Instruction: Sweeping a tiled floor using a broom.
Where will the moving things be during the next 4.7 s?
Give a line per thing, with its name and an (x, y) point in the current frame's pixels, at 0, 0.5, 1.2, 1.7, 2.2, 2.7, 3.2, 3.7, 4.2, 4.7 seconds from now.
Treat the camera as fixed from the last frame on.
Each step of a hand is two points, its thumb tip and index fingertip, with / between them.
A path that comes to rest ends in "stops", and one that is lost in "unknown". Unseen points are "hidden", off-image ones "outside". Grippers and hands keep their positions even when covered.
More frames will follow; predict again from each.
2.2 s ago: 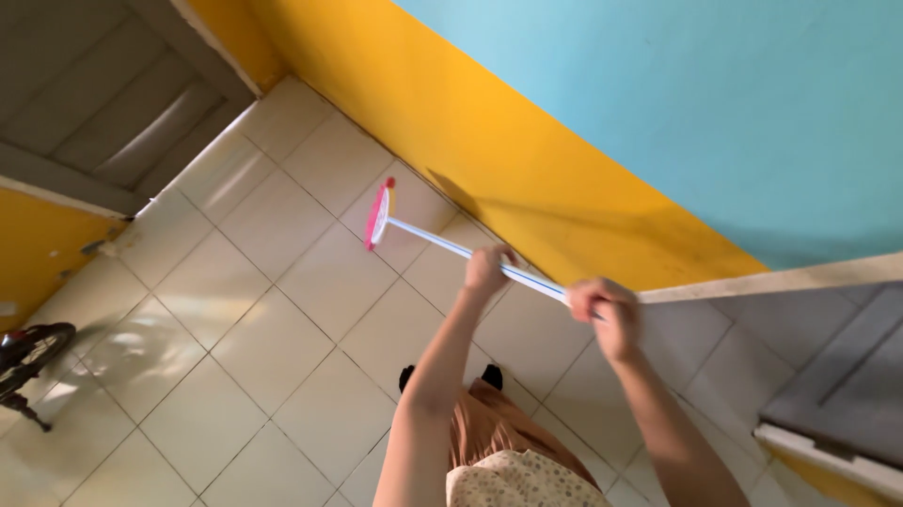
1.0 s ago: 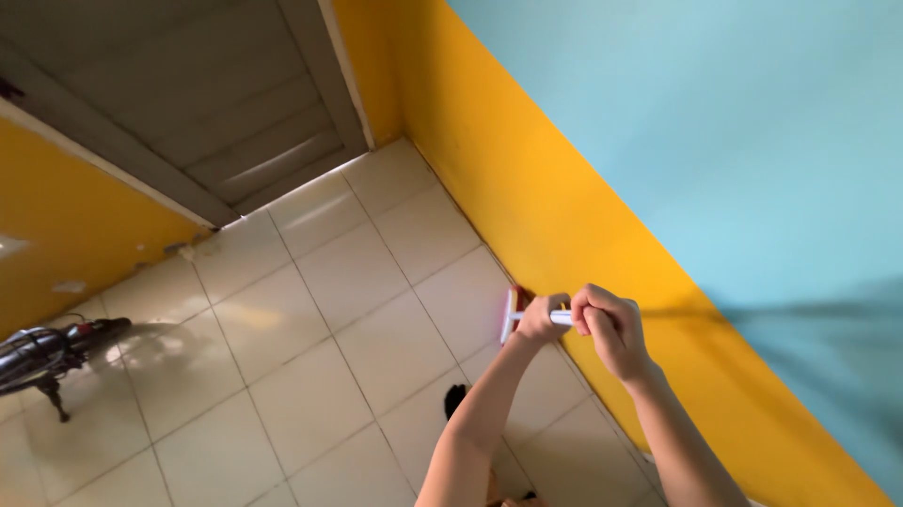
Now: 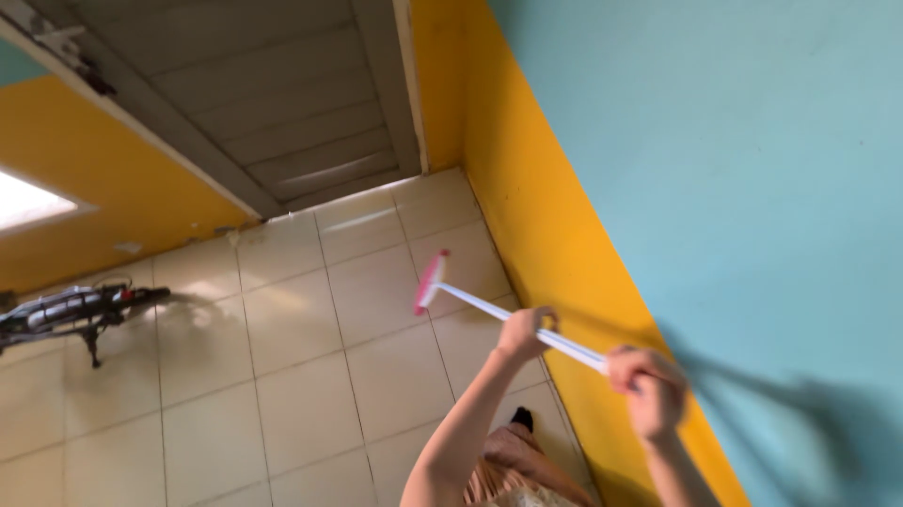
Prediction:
broom with pink bristles and white handle: (488, 307) (512, 294) (454, 179) (391, 138) (425, 96) (376, 93) (414, 55) (345, 90) (369, 88) (365, 92)
left hand: (553, 330)/(553, 324) (560, 312)/(558, 306) (526, 199)/(523, 196) (451, 161)/(450, 162) (492, 107)/(494, 101) (437, 107)/(432, 108) (474, 69)/(471, 69) (402, 108)/(400, 111) (434, 88)/(432, 83) (426, 102)/(424, 104)
right hand: (640, 376)/(631, 386) (607, 318)/(598, 329) (544, 126)/(533, 135) (438, 87)/(431, 93) (518, 12)/(506, 23) outside/(412, 6) outside (394, 16)/(392, 19) outside/(463, 3) (381, 1)/(380, 6)

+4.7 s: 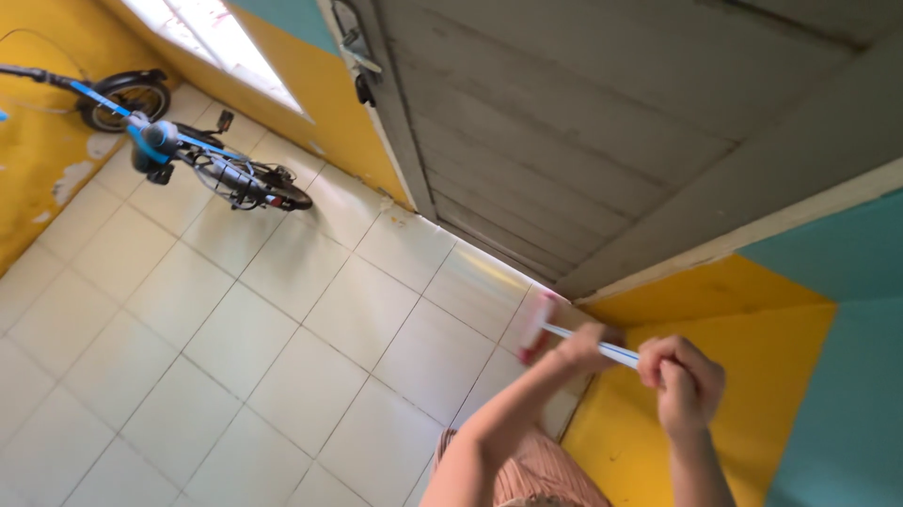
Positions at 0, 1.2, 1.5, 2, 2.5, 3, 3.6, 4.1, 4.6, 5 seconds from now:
broom with pink bristles and white handle: (566, 332) (453, 275) (441, 252) (425, 246) (416, 251) (443, 263) (436, 260) (425, 253) (410, 268) (403, 268)
left hand: (623, 360)/(619, 354) (529, 286)/(528, 282) (514, 268)/(514, 263) (498, 275)/(499, 270) (484, 278)/(484, 273) (515, 290)/(516, 285) (505, 297)/(509, 289) (484, 288)/(487, 282) (478, 309)/(478, 303) (468, 307)/(466, 299)
right hand: (667, 364)/(658, 373) (546, 248)/(538, 253) (549, 234)/(544, 241) (554, 274)/(545, 281) (516, 263)/(511, 267) (563, 265)/(555, 274) (591, 310)/(583, 320) (519, 281)/(514, 284) (526, 340)/(518, 342) (495, 327)/(490, 329)

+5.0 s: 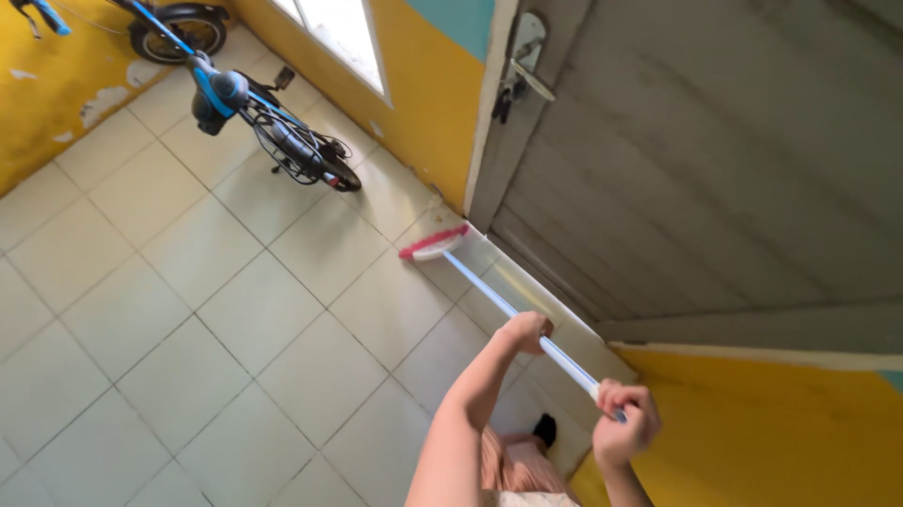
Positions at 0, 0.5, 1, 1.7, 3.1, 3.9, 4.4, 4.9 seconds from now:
broom with pink bristles and white handle: (498, 301) (419, 364) (334, 439) (426, 240) (407, 190) (426, 166) (463, 202) (425, 225)
left hand: (546, 350)/(544, 341) (504, 364)/(493, 346) (382, 385)/(377, 382) (474, 213)/(462, 210) (470, 182)/(465, 179) (494, 185)/(482, 186) (528, 232)/(525, 224) (501, 230)/(489, 236)
right hand: (625, 406)/(620, 407) (605, 421)/(588, 427) (394, 382)/(402, 388) (473, 221)/(482, 222) (514, 125)/(504, 134) (526, 170)/(517, 174) (577, 209)/(567, 211) (568, 206)/(559, 216)

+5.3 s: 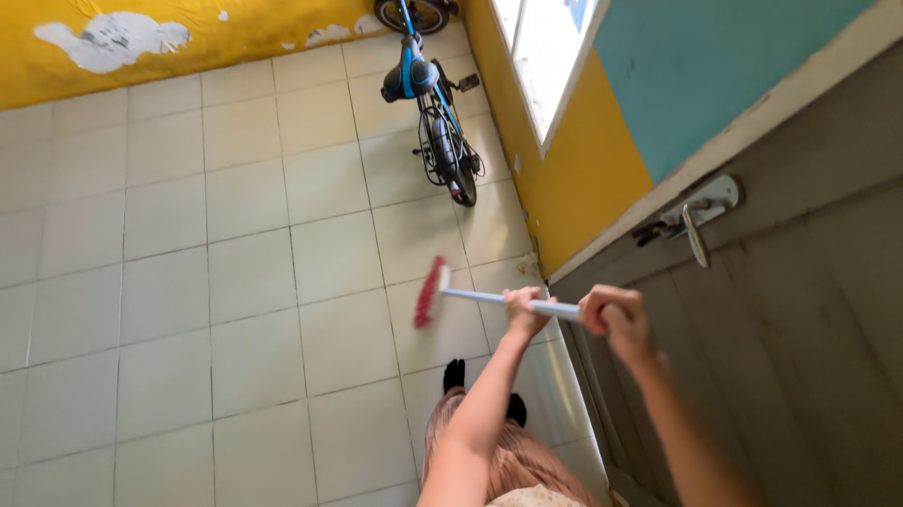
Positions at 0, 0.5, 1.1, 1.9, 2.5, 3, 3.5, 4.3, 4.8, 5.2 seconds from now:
broom with pink bristles and white handle: (494, 297) (547, 304) (511, 334) (265, 495) outside outside (56, 481) outside outside outside
left hand: (555, 300)/(538, 307) (610, 291)/(593, 303) (570, 318)/(561, 311) (327, 400)/(326, 394) (282, 477)/(275, 494) (230, 476)/(227, 475) (125, 422)/(132, 424) (42, 412)/(41, 409) outside outside
right hand: (604, 314)/(597, 326) (657, 317)/(657, 330) (571, 339)/(567, 352) (276, 489)/(287, 486) outside (217, 505)/(218, 494) (84, 439)/(69, 452) outside outside outside

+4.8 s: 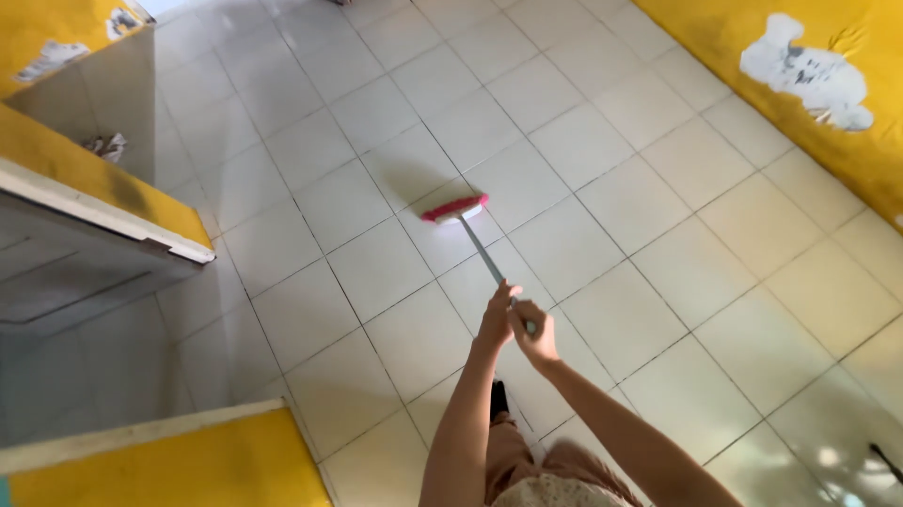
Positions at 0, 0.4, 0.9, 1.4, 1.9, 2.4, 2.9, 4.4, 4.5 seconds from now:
broom with pink bristles and white handle: (487, 259) (462, 195) (438, 100) (414, 19) outside outside outside outside outside
left hand: (518, 305)/(518, 288) (496, 243)/(495, 228) (457, 128)/(471, 137) (456, 40)/(452, 30) outside outside outside outside outside
right hand: (513, 313)/(513, 313) (483, 235)/(484, 236) (454, 125)/(457, 125) (441, 9)/(440, 11) outside outside outside outside outside

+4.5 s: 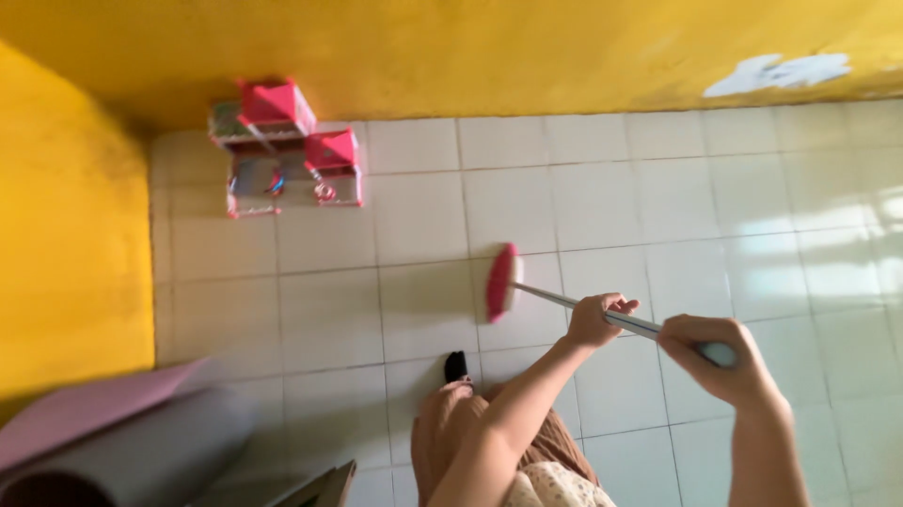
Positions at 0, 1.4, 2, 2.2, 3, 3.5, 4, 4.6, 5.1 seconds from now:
broom with pink bristles and white handle: (564, 301) (678, 291) outside outside (667, 173) (819, 232) (790, 126) (643, 112) outside
left hand: (634, 306)/(620, 318) (699, 314)/(679, 316) (826, 340)/(827, 342) (881, 353)/(858, 344) (675, 209)/(660, 212) (766, 282)/(758, 281) (765, 213)/(754, 204) (640, 156)/(621, 157) (863, 234)/(847, 232)
right hand: (665, 341)/(666, 341) (836, 335)/(814, 326) outside outside (782, 216)/(767, 223) (825, 245)/(830, 245) outside (733, 138)/(725, 138) outside

